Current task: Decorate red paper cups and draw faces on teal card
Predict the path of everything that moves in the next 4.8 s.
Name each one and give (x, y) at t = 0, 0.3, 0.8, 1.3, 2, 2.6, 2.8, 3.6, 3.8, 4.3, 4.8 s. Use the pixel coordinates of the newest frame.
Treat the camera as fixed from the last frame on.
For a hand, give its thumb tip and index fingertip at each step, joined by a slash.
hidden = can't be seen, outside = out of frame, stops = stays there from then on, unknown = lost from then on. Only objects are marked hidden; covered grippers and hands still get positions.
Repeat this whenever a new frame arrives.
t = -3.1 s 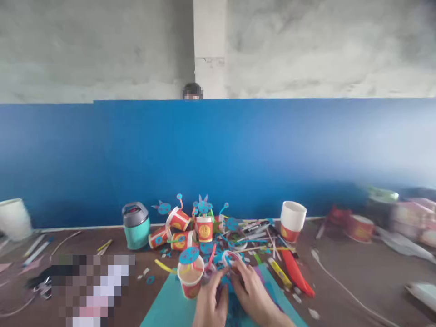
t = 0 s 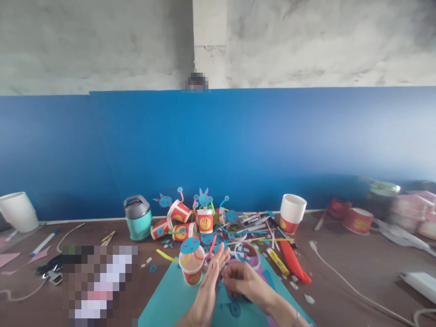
left hand: (216, 261)/(222, 245) (217, 262)/(224, 247) (219, 264)/(224, 248) (220, 265)/(226, 250) (223, 264)/(225, 261) (223, 263)/(222, 273) (224, 266)/(225, 275) (224, 266)/(225, 278) (224, 267)/(225, 280) (225, 268)/(227, 280) (225, 269)/(228, 276)
right hand: (221, 280)/(227, 286) (220, 278)/(227, 286) (217, 277)/(223, 286) (216, 281)/(223, 284) (224, 269)/(226, 275) (229, 260)/(233, 270) (226, 268)/(233, 280) stops

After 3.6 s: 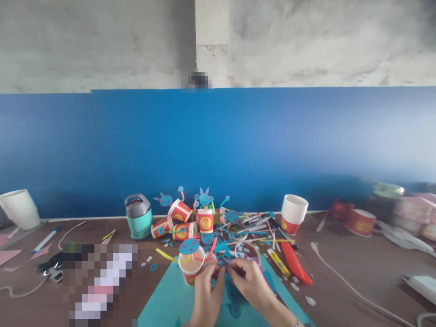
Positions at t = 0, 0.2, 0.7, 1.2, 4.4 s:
small teal card ear: (223, 263) (223, 263) (225, 264) (225, 264) (183, 230)
left hand: (224, 266)/(226, 278) (224, 267)/(225, 280) (225, 268)/(227, 280) (225, 269)/(228, 276) (182, 246)/(177, 228)
right hand: (226, 268)/(229, 279) (227, 269)/(230, 281) (227, 269)/(232, 282) (226, 268)/(231, 281) (192, 235)/(181, 224)

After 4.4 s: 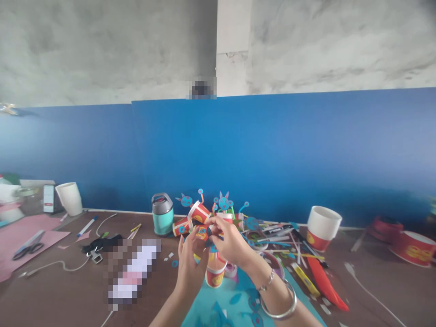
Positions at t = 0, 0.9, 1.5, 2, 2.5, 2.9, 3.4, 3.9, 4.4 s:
red paper cup with teal face and straw arms: (215, 268) (202, 252) stops
thin white tape roll: (270, 265) (270, 265) (270, 265) (267, 263) (254, 261) stops
small teal card ear: (206, 231) (196, 225) stops
left hand: (204, 247)/(200, 229) (199, 246)/(189, 231) (231, 283)/(239, 268) (229, 277)/(227, 275) (244, 274)/(247, 255) (243, 274)/(247, 271) (243, 276)/(245, 280) (242, 277)/(246, 282) (243, 270)/(244, 280)

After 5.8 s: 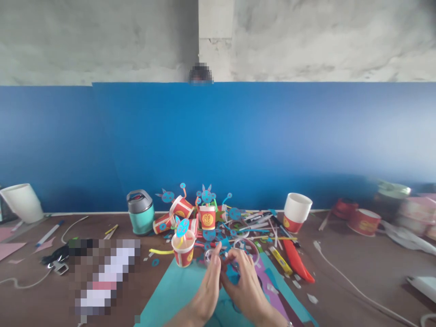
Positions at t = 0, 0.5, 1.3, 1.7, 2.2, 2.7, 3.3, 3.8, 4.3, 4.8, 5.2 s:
left hand: (219, 258)/(222, 245) (221, 257)/(222, 248) (223, 259)/(223, 268) (222, 260)/(223, 269) (223, 258)/(225, 267) stops
right hand: (225, 270)/(226, 264) (232, 260)/(232, 253) (229, 260)/(229, 269) (230, 263)/(228, 272) (226, 260)/(226, 268) (227, 261)/(227, 270) (230, 262)/(228, 271) (226, 260)/(228, 271) stops

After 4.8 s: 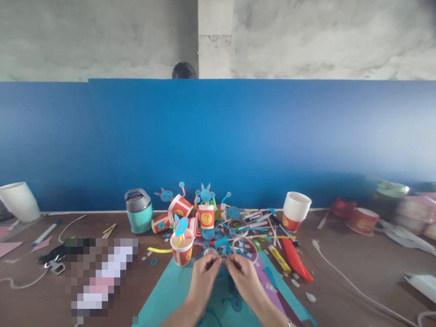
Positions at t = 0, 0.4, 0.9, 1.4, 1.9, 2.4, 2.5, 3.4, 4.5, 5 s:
red paper cup with teal face and straw arms: (183, 250) (183, 250) (183, 250) (183, 250) (183, 250) (183, 250) (183, 250) (183, 250) (211, 284) (213, 287)
small teal card ear: (176, 218) (176, 218) (176, 218) (176, 218) (176, 218) (176, 218) (176, 218) (176, 218) (204, 226) (207, 228)
small teal card ear: (223, 259) (224, 259) (224, 261) (225, 258) (225, 257) (224, 260) (223, 260) (227, 256) (222, 216) (218, 227)
left hand: (223, 258)/(225, 266) (224, 257)/(224, 265) (227, 259)/(221, 273) (228, 261)/(223, 273) (223, 260)/(222, 271) (221, 261)/(220, 272) (221, 262)/(220, 272) (217, 263)/(218, 271) (208, 241)/(203, 215) (213, 242)/(208, 218)
right hand: (225, 259)/(229, 271) (225, 258)/(228, 272) (226, 256)/(229, 265) (226, 256)/(230, 267) (228, 254)/(234, 268) (225, 258)/(229, 270) (225, 259)/(231, 271) (227, 254)/(232, 267) (223, 218)/(225, 228) (221, 226)/(224, 235)

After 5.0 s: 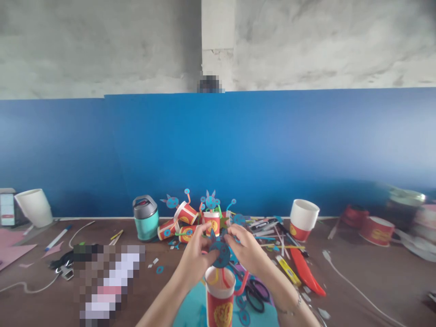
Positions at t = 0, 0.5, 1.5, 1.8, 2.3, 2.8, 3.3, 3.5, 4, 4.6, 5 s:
red paper cup with teal face and straw arms: (220, 298) (221, 298) (223, 286) (218, 290) (215, 266) (218, 245) (214, 250) (221, 258) (223, 258) (225, 260) (226, 268)
small teal card ear: (213, 236) (213, 235) (216, 234) (213, 230) (204, 215) (211, 195) (216, 202) (229, 207) (232, 208) (230, 208) (228, 212)
small teal card ear: (224, 234) (223, 234) (227, 235) (224, 231) (221, 212) (219, 195) (224, 203) (239, 211) (242, 212) (241, 212) (238, 214)
left hand: (219, 251)/(214, 226) (221, 250)/(214, 226) (223, 252)/(218, 232) (216, 247)/(216, 242) (205, 228)/(201, 226) (210, 227)/(205, 218) (224, 243)/(208, 224) (234, 256)/(219, 230) (235, 255)/(219, 231) (234, 252)/(221, 232) (224, 241)/(213, 225)
right hand: (226, 234)/(230, 243) (223, 237)/(229, 247) (225, 240)/(230, 248) (225, 233)/(225, 243) (221, 251)/(220, 255) (229, 227)/(229, 237) (228, 225)/(227, 236) (227, 225)/(225, 231) (227, 224)/(225, 226) (227, 227)/(225, 229) (225, 228)/(227, 235)

